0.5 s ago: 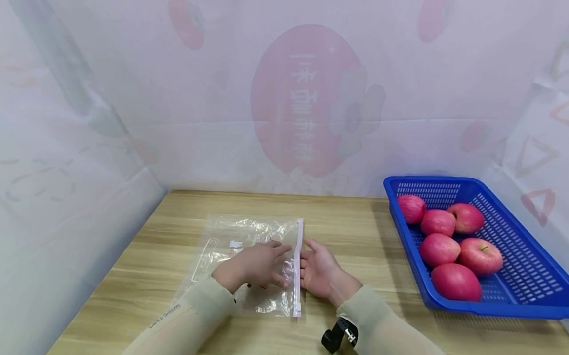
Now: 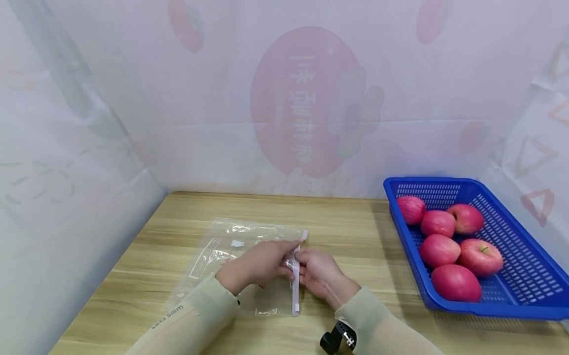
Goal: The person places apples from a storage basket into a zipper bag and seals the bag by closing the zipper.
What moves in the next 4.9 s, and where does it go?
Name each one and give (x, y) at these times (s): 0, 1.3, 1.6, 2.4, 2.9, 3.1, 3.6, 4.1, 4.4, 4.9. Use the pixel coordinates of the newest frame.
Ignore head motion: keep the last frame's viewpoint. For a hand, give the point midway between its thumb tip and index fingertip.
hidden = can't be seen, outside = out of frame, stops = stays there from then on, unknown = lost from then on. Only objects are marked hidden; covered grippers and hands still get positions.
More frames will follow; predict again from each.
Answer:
clear plastic zipper bag: (245, 265) (254, 268) (255, 265) (258, 266) (259, 261) (259, 257) (265, 270) (264, 274) (261, 275) (260, 275)
left hand: (292, 256) (294, 256) (295, 255) (293, 259) (292, 260) (291, 257) (288, 257) (280, 254) (273, 248) (270, 249)
right hand: (284, 251) (295, 240) (300, 247) (300, 275) (290, 293) (286, 279) (276, 286) stops

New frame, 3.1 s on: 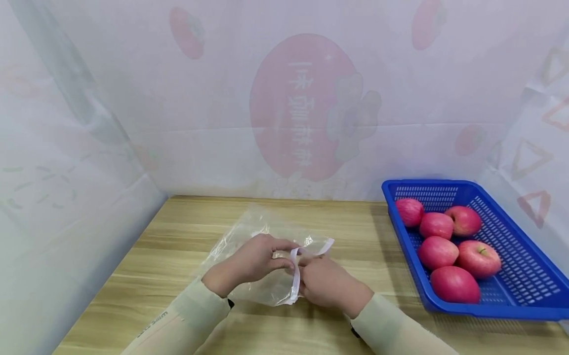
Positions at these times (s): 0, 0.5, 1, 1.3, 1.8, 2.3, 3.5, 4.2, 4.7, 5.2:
clear plastic zipper bag: (259, 260) (265, 272) (265, 277) (262, 277) (260, 277) (260, 276) (265, 270) stops
left hand: (291, 260) (288, 260) (279, 256) (273, 251) (269, 252) (267, 249) (270, 250) stops
right hand: (286, 282) (276, 289) stops

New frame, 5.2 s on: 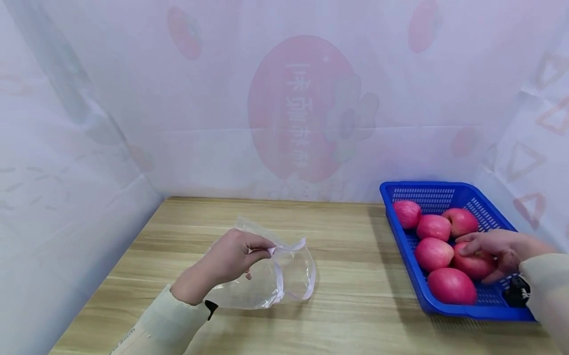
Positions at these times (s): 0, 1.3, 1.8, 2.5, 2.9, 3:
red apple with stem: (474, 259) (475, 242) (469, 230) (457, 220) (451, 220) (446, 221)
right hand: (448, 246) (458, 232) (455, 220) (449, 208) (441, 209) (438, 209)

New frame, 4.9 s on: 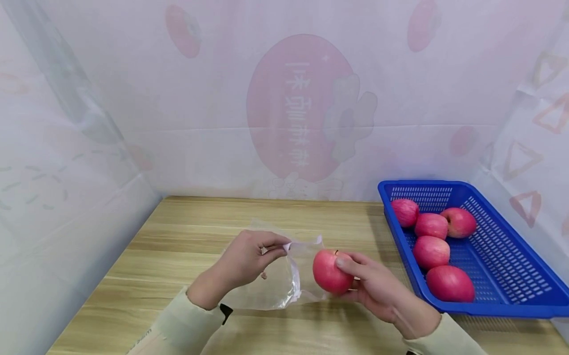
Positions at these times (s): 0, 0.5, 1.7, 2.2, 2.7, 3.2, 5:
red apple with stem: (334, 271) (323, 276) (309, 282) (272, 289) (264, 280) stops
right hand: (325, 255) (312, 259) (307, 266) (313, 258) (312, 258) (319, 256) unknown

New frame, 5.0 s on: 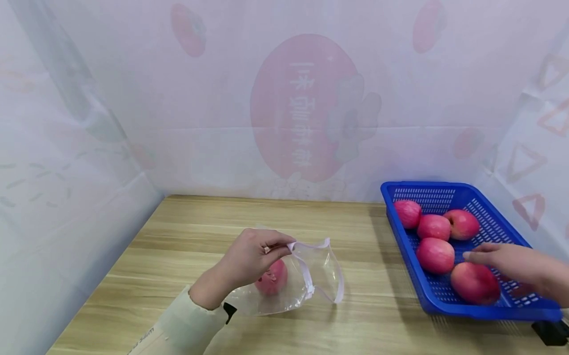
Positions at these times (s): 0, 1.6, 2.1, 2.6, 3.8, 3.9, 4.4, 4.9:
oblong red apple: hidden (459, 286) (464, 284) hidden (344, 273) (340, 273) (330, 273) (306, 276)

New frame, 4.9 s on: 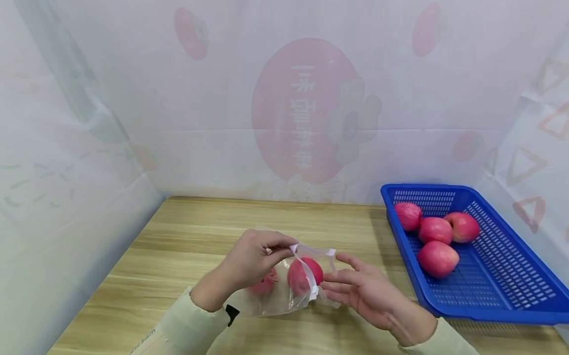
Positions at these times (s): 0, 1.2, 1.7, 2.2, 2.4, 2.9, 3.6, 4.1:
red apple with pale patch: (437, 259) (437, 259) (437, 258) (439, 264) (440, 266) (441, 268) (441, 276) (433, 247)
right hand: (327, 261) (422, 250) (438, 249) unknown

